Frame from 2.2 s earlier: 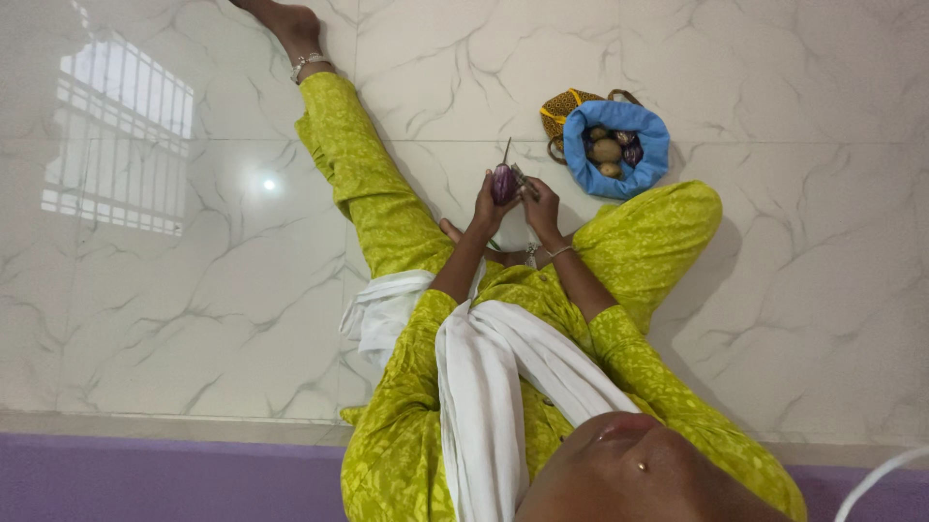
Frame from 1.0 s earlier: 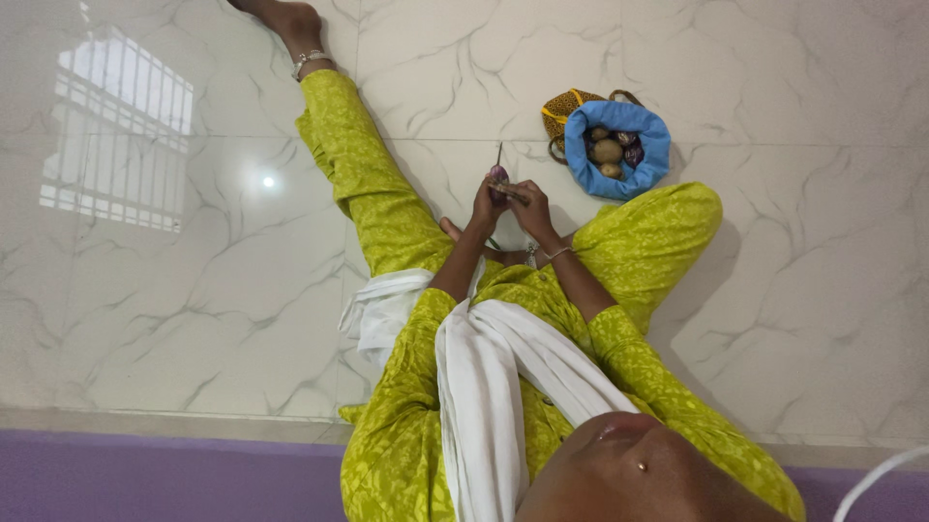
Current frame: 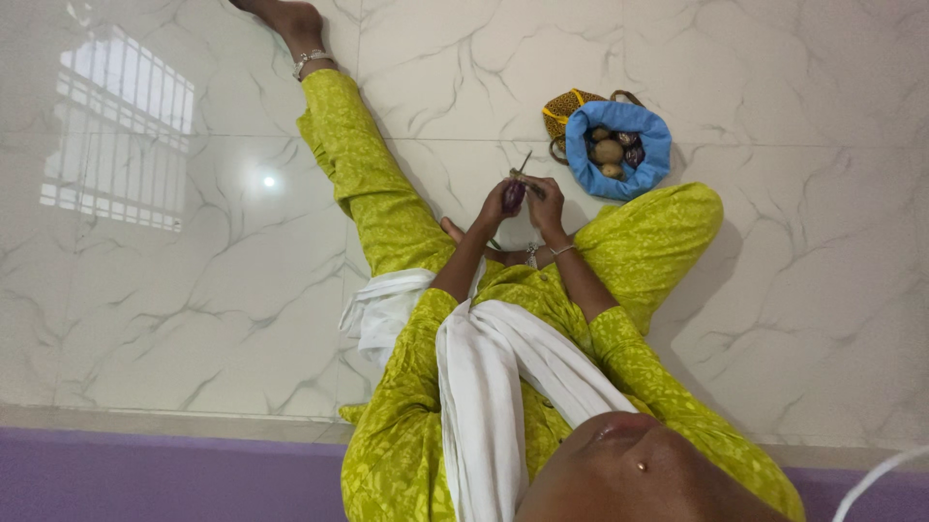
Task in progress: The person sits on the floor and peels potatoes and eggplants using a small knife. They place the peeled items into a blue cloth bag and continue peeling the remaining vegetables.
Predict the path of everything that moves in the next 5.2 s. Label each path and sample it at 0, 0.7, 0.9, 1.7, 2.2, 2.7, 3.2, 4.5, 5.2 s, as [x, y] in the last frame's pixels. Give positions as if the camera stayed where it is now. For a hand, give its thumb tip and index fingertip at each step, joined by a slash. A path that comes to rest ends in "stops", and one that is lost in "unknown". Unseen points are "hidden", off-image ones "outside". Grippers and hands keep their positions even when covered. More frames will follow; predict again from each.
purple eggplant with long stem: [512, 194] [510, 195] [502, 187] [510, 197] [509, 196] [507, 195] [504, 186] [503, 185] [491, 178]
small knife: [528, 184] [526, 186] [515, 192] [526, 187] [526, 187] [521, 189] [517, 191] [516, 194] [507, 199]
left hand: [509, 172]/[522, 180] [505, 171]/[520, 182] [492, 169]/[510, 175] [506, 175]/[518, 186] [504, 175]/[518, 181] [499, 173]/[515, 179] [495, 169]/[513, 174] [492, 170]/[511, 180] [483, 163]/[496, 167]
right hand: [523, 189]/[522, 175] [519, 190]/[518, 176] [510, 198]/[507, 183] [519, 189]/[519, 176] [518, 191]/[518, 179] [516, 194]/[515, 182] [511, 197]/[509, 184] [511, 197]/[508, 185] [501, 203]/[497, 193]

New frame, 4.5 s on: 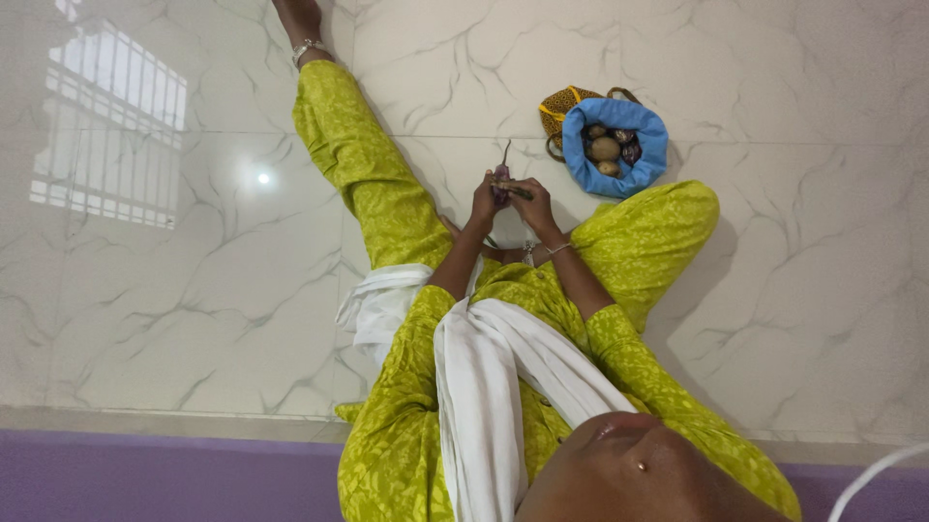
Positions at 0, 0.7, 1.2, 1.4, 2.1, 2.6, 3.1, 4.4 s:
purple eggplant with long stem: [501, 181] [489, 173] [423, 154] stops
small knife: [514, 190] [505, 195] [528, 180] [535, 173] hidden hidden hidden [504, 188]
large brown potato: [605, 148] [605, 148] [605, 148] [605, 148] hidden hidden [602, 141] [497, 189]
left hand: [489, 165]/[508, 176] [481, 158]/[494, 162] [433, 154]/[408, 140] [432, 154]/[403, 143] [500, 175]/[474, 144] [564, 231]/[553, 191] [520, 186]/[499, 172] [483, 171]/[506, 174]
right hand: [508, 193]/[506, 181] [498, 199]/[495, 189] [524, 185]/[524, 175] [538, 177]/[538, 168] [594, 146]/[598, 132] [594, 149]/[615, 123] [602, 128]/[625, 117] [500, 194]/[499, 180]

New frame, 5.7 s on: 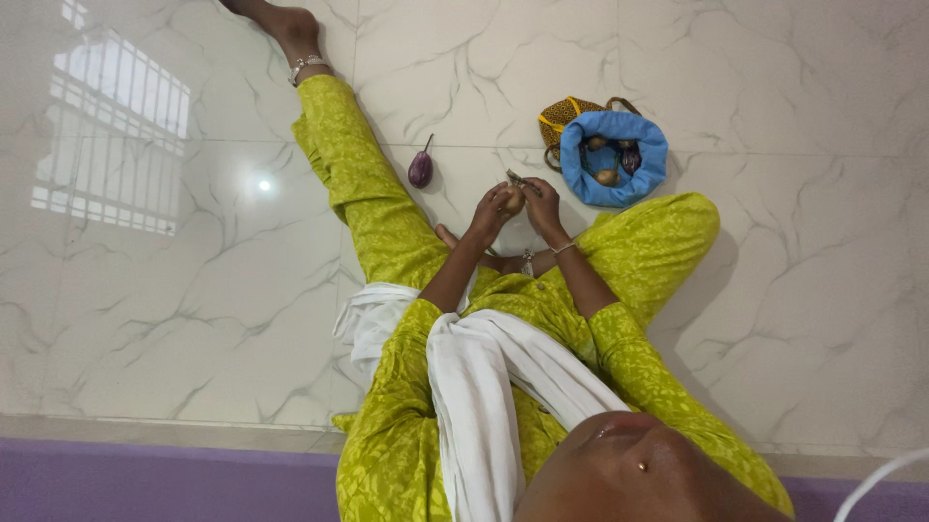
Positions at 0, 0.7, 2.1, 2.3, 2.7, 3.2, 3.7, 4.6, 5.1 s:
large brown potato: [512, 199] [514, 199] [513, 198] [505, 191] [510, 195] [499, 190] stops
left hand: [510, 190]/[510, 180] [516, 195]/[519, 183] [510, 190]/[513, 180] [505, 188]/[502, 177] [507, 191]/[510, 179] [504, 189]/[499, 171] [502, 188]/[494, 180] [491, 177]/[494, 178] [487, 176]/[483, 184]
right hand: [521, 183]/[520, 178] [526, 182]/[524, 176] [524, 183]/[523, 177] [516, 185]/[513, 179] [520, 184]/[519, 178] [509, 190]/[508, 183] [514, 186]/[512, 180] [510, 189]/[509, 183] [506, 195]/[504, 187]

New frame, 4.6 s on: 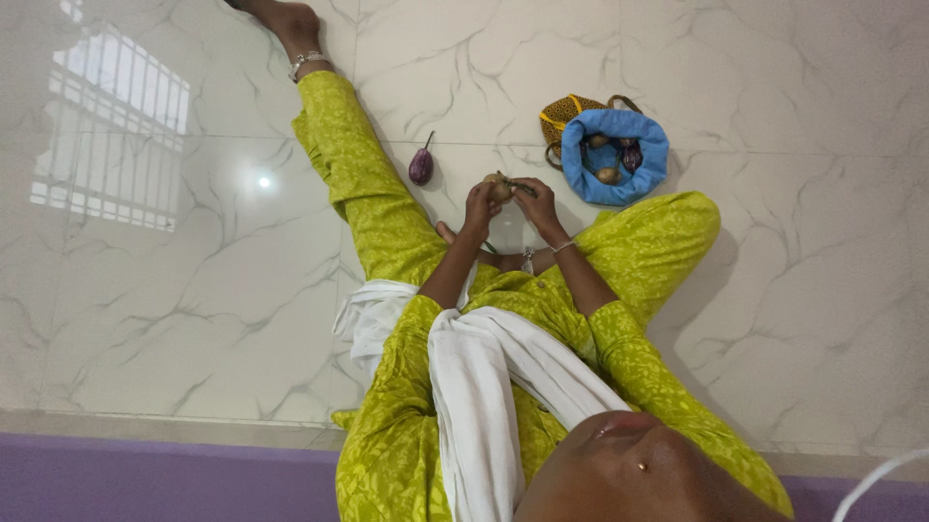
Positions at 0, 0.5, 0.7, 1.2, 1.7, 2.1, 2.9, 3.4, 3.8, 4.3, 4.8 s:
left hand: [492, 175]/[495, 176] [488, 174]/[484, 182] [491, 175]/[489, 182] [483, 176]/[500, 186] stops

